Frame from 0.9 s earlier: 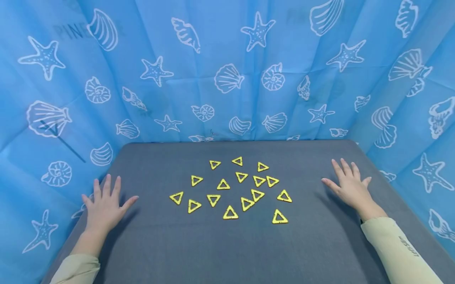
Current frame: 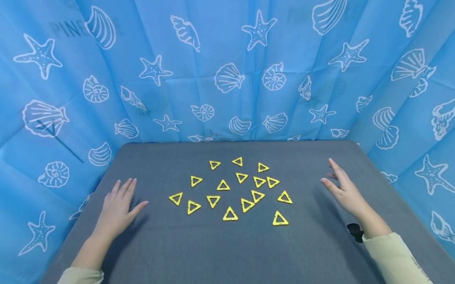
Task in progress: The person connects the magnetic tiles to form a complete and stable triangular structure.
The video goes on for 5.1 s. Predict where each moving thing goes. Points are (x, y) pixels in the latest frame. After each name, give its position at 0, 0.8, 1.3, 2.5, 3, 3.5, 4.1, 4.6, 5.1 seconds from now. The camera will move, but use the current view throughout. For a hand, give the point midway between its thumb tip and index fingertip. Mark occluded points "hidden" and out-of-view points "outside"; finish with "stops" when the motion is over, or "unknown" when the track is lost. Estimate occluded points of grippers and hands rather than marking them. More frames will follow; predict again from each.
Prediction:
left hand: (146, 191) (164, 197) (174, 196) (175, 198) (175, 197) (179, 199) stops
right hand: (330, 168) (298, 171) (279, 171) (236, 188) (222, 194) (211, 197) (199, 202) (194, 203) (194, 205)

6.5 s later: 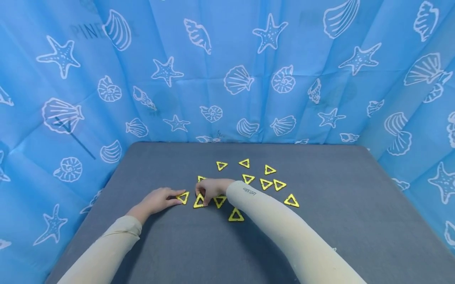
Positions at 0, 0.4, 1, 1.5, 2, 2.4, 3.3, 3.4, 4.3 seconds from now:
yellow triangular magnetic tile: (183, 198) (182, 199) (187, 207) (191, 211) (194, 214) (198, 215) (198, 218) (198, 219) (198, 221)
yellow triangular magnetic tile: (200, 202) (201, 201) (205, 191) (209, 204) (208, 210) (207, 213) (206, 212) (206, 212) (203, 210)
left hand: (187, 198) (187, 198) (191, 208) (196, 212) (201, 215) (204, 217) (203, 214) stops
right hand: (205, 202) (202, 199) (211, 190) (215, 202) (214, 210) (214, 211) (212, 210) (212, 210) (211, 203)

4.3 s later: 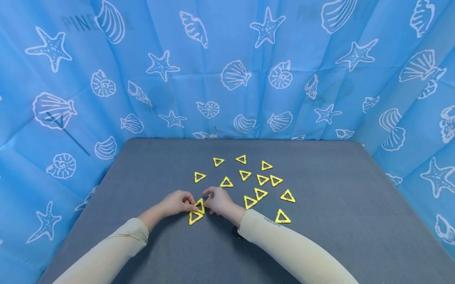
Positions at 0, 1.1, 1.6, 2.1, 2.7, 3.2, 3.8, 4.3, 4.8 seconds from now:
yellow triangular magnetic tile: (195, 218) (196, 217) (197, 216) (198, 216) (197, 218) (198, 218) (199, 218) (200, 217) (204, 216)
yellow triangular magnetic tile: (232, 212) (232, 212) (232, 212) (233, 212) (232, 210) (227, 204) (221, 201) (219, 207) (216, 211)
right hand: (208, 199) (235, 209) (237, 211) (238, 212) (236, 210) (230, 201) (228, 198) (224, 205) (222, 210)

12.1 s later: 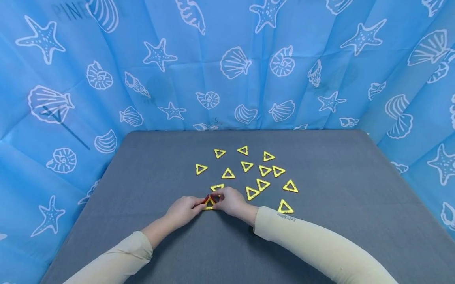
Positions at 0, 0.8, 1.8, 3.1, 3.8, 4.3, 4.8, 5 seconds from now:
yellow triangular magnetic tile: (218, 188) (218, 188) (218, 188) (218, 188) (218, 190) (220, 190) (223, 193) (223, 196)
right hand: (216, 202) (216, 202) (227, 201) (221, 190) (221, 190) (224, 193) (227, 191) (227, 194)

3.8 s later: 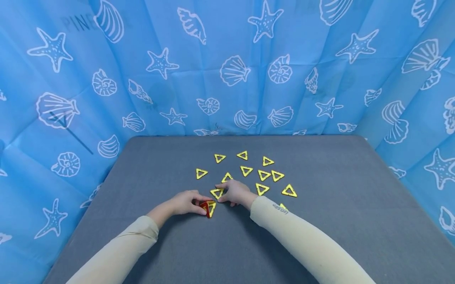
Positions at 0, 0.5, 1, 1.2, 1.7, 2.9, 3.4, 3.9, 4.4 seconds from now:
yellow triangular magnetic tile: (218, 193) (219, 193) (222, 196) (223, 199) (222, 202) (220, 204) (219, 204) stops
right hand: (220, 193) (223, 196) (226, 194) (227, 197) (227, 200) (225, 204) (225, 205) (223, 203) (221, 202)

